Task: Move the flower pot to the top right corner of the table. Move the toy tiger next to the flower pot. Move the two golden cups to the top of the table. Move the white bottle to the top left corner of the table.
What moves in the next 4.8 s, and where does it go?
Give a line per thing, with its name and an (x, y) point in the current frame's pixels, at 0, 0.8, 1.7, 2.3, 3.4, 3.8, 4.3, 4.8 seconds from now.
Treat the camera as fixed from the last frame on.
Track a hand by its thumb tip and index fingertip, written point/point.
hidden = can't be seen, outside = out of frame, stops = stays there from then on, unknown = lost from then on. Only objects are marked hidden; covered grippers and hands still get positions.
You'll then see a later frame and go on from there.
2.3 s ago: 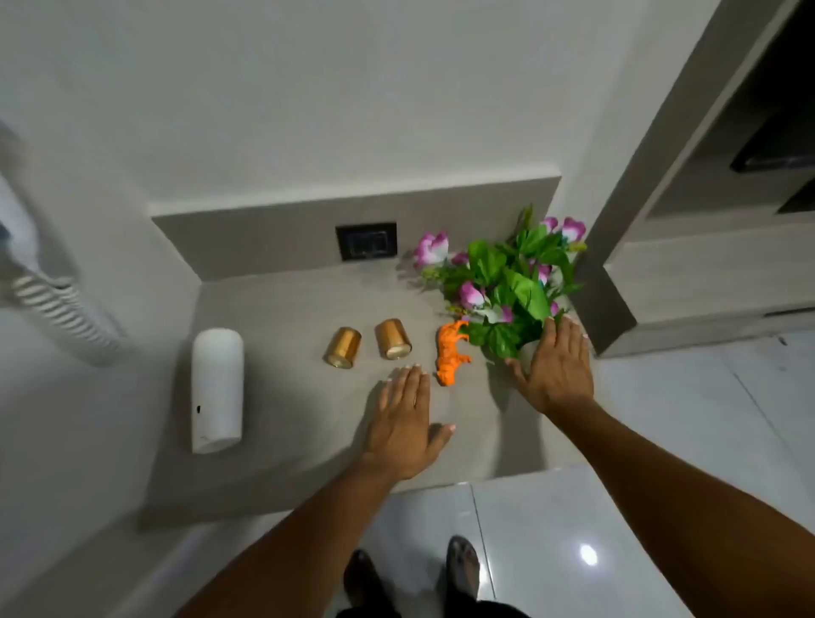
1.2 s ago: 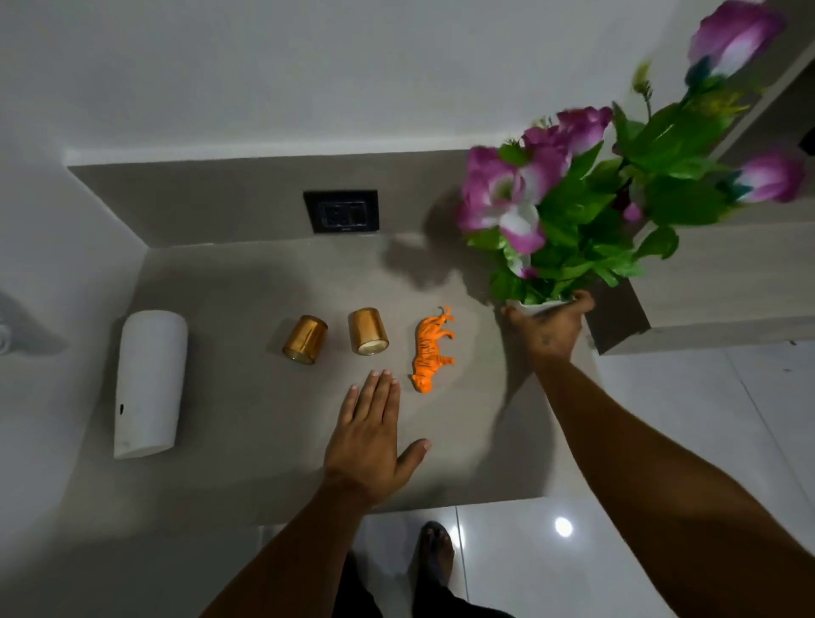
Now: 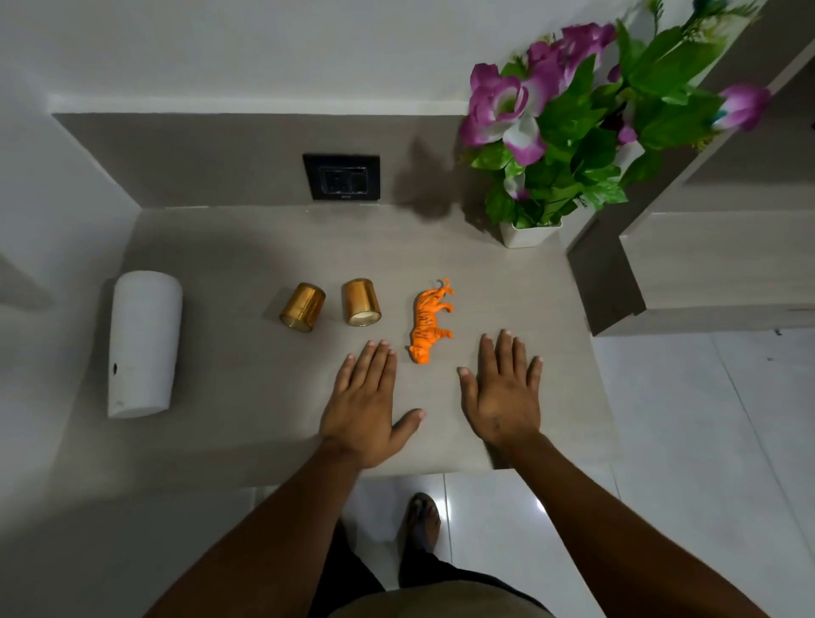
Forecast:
orange toy tiger: (428, 322) (443, 300) (470, 267) stops
golden candle cup: (303, 307) (303, 307) (303, 307) (304, 309) (303, 227) stops
golden candle cup: (360, 302) (360, 302) (360, 302) (357, 301) (383, 223) stops
white bottle: (144, 344) (144, 344) (144, 344) (144, 344) (144, 344) (144, 344) (144, 344) (155, 308)
left hand: (420, 406)/(388, 352) (420, 406)/(388, 352) (420, 405)/(391, 349) (321, 326)/(259, 309) (314, 248)/(300, 227) (292, 294)/(277, 277) (240, 378)/(170, 331) (169, 346)/(125, 305)
right hand: (468, 368)/(491, 338) (425, 322)/(436, 297) (448, 297)/(485, 266) (331, 326)/(380, 287) (358, 239)/(387, 225) (327, 308)/(347, 290) (312, 353)/(334, 320) (312, 355)/(334, 320)

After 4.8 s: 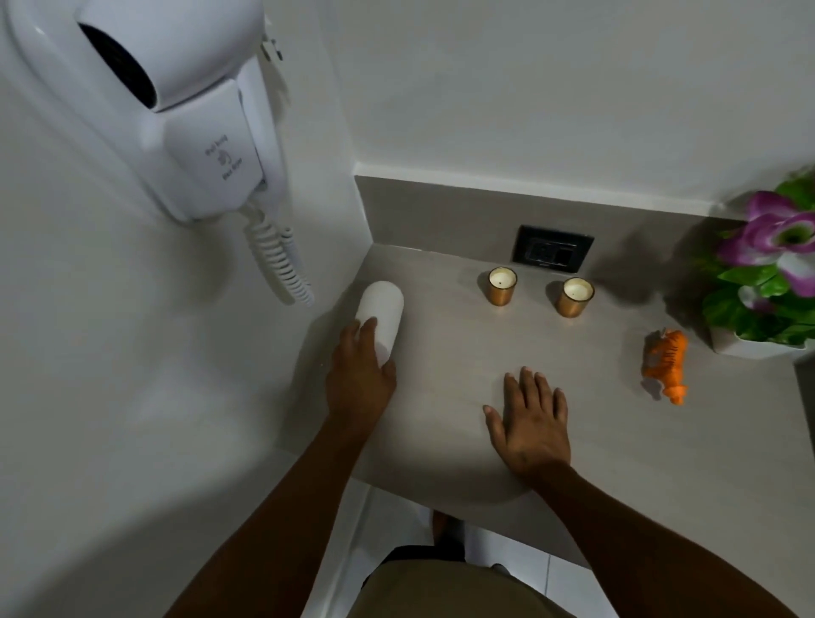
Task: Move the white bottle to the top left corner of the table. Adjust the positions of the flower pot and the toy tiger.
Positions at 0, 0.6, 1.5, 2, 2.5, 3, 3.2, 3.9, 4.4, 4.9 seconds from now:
white pot of pink flowers: (768, 278) (768, 278) (768, 278) (768, 278) (768, 278) (768, 278) outside outside outside (806, 272)
white bottle: (376, 326) (386, 251) (382, 227) (366, 230) stops
left hand: (389, 363)/(370, 323) (383, 237)/(381, 208) (369, 213)/(373, 191) (536, 388)/(516, 326) (568, 439)/(546, 385) stops
right hand: (491, 404)/(512, 376) (492, 404)/(512, 377) (489, 402)/(511, 377) (549, 430)/(580, 409) (650, 470)/(660, 459) (727, 368)/(809, 385) (715, 339)/(809, 346) (736, 332)/(807, 350) (737, 336)/outside (664, 354)/(690, 325)

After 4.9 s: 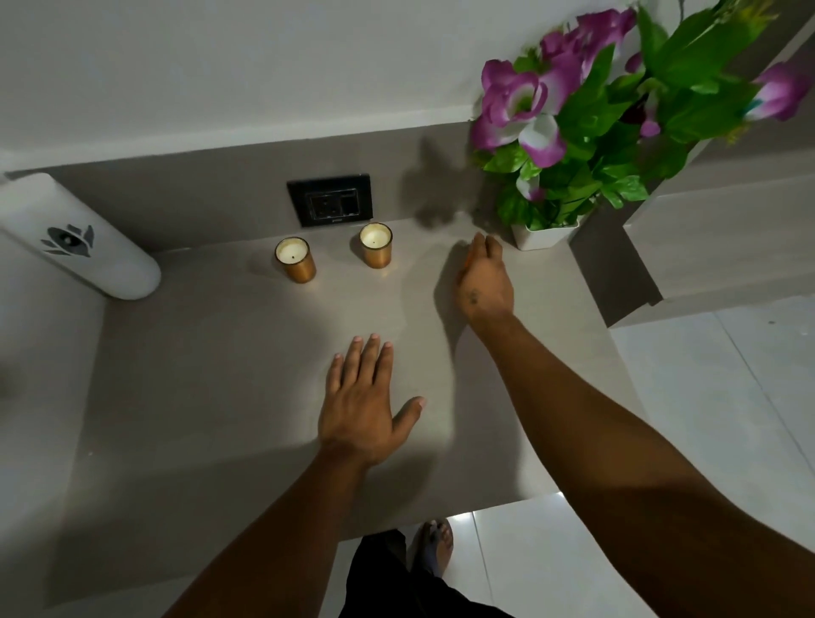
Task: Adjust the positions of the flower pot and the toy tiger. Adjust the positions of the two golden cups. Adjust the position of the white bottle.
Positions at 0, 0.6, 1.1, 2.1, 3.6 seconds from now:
left hand: (418, 392)/(383, 344) (406, 384)/(373, 340) (321, 283)/(266, 266) (314, 293)/(263, 269) (134, 266)/(53, 188)
right hand: (472, 272)/(483, 235) (402, 269)/(432, 235) (360, 262)/(396, 243) (336, 331)/(389, 291) (307, 399)/(339, 340)

